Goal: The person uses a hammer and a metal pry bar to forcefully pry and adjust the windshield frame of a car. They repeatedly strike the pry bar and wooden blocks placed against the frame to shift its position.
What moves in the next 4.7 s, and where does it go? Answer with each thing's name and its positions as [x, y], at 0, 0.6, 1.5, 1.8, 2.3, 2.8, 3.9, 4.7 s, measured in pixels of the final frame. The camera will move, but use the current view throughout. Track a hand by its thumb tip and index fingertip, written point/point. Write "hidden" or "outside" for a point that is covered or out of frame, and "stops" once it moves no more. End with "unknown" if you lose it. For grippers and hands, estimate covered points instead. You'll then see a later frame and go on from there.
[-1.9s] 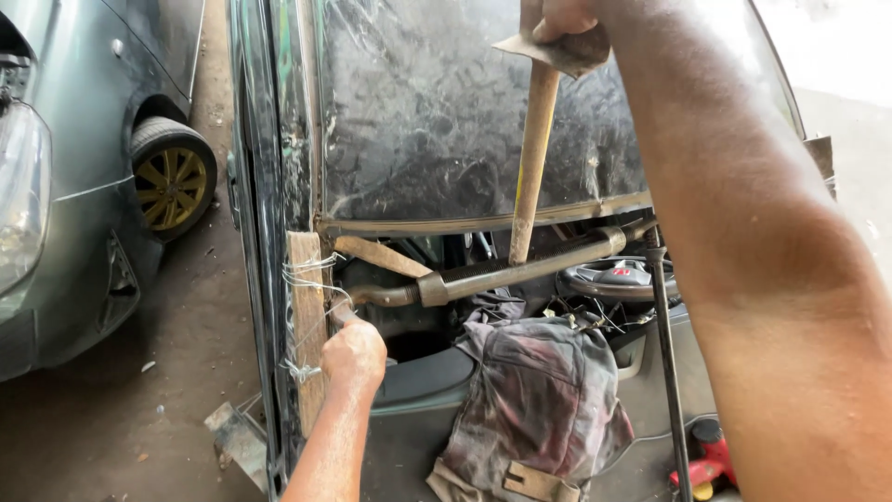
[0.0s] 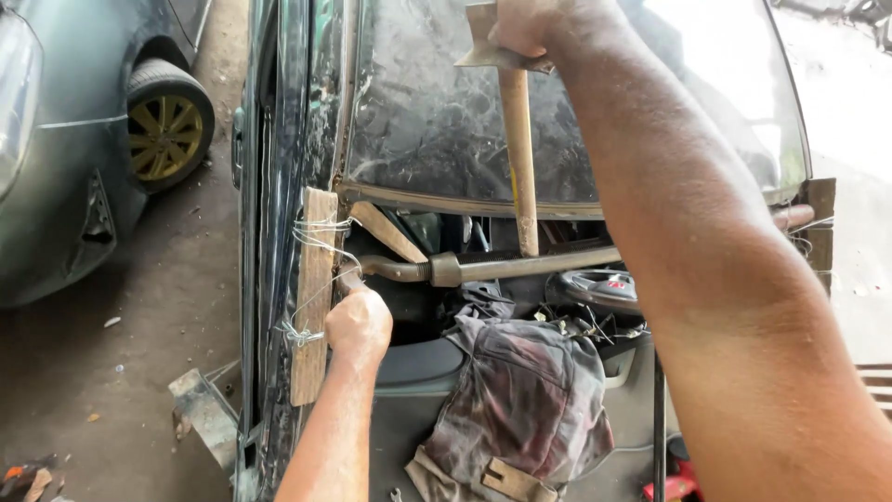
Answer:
wooden-handled hammer with flat metal head: hidden [594, 130] [621, 194] [643, 191] [682, 280] [653, 248] [700, 358] hidden
large metal turnbuckle bar: [530, 264] [535, 264] [550, 270] [535, 281] [543, 284] [541, 271] [585, 265] [516, 225]
left hand: [366, 304]/[352, 301] [365, 301]/[346, 289] [361, 292]/[355, 295] [358, 304]/[349, 307] [356, 290]/[339, 291] [360, 290]/[354, 291] [367, 283]/[362, 277] [385, 268]/[375, 264]

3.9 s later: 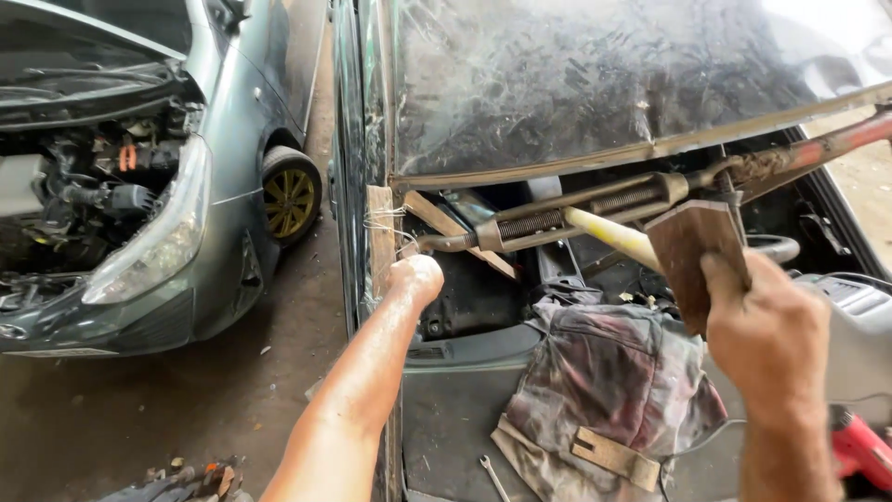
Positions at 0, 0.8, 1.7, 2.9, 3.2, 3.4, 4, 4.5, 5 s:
wooden-handled hammer with flat metal head: [655, 254] hidden [739, 218] [669, 212] [660, 208] [656, 206] [640, 218] [640, 238] [636, 246]
large metal turnbuckle bar: [578, 216] [539, 210] [613, 204] [640, 160] [632, 151] [629, 145] [606, 144] [609, 166] [603, 174]
left hand: [414, 277]/[411, 274] [427, 263]/[421, 263] [433, 273]/[409, 255] [771, 228]/[725, 229] [764, 239]/[722, 236] [761, 245]/[722, 242] [771, 278]/[737, 287] [685, 278]/[680, 318] [675, 303]/[672, 338]

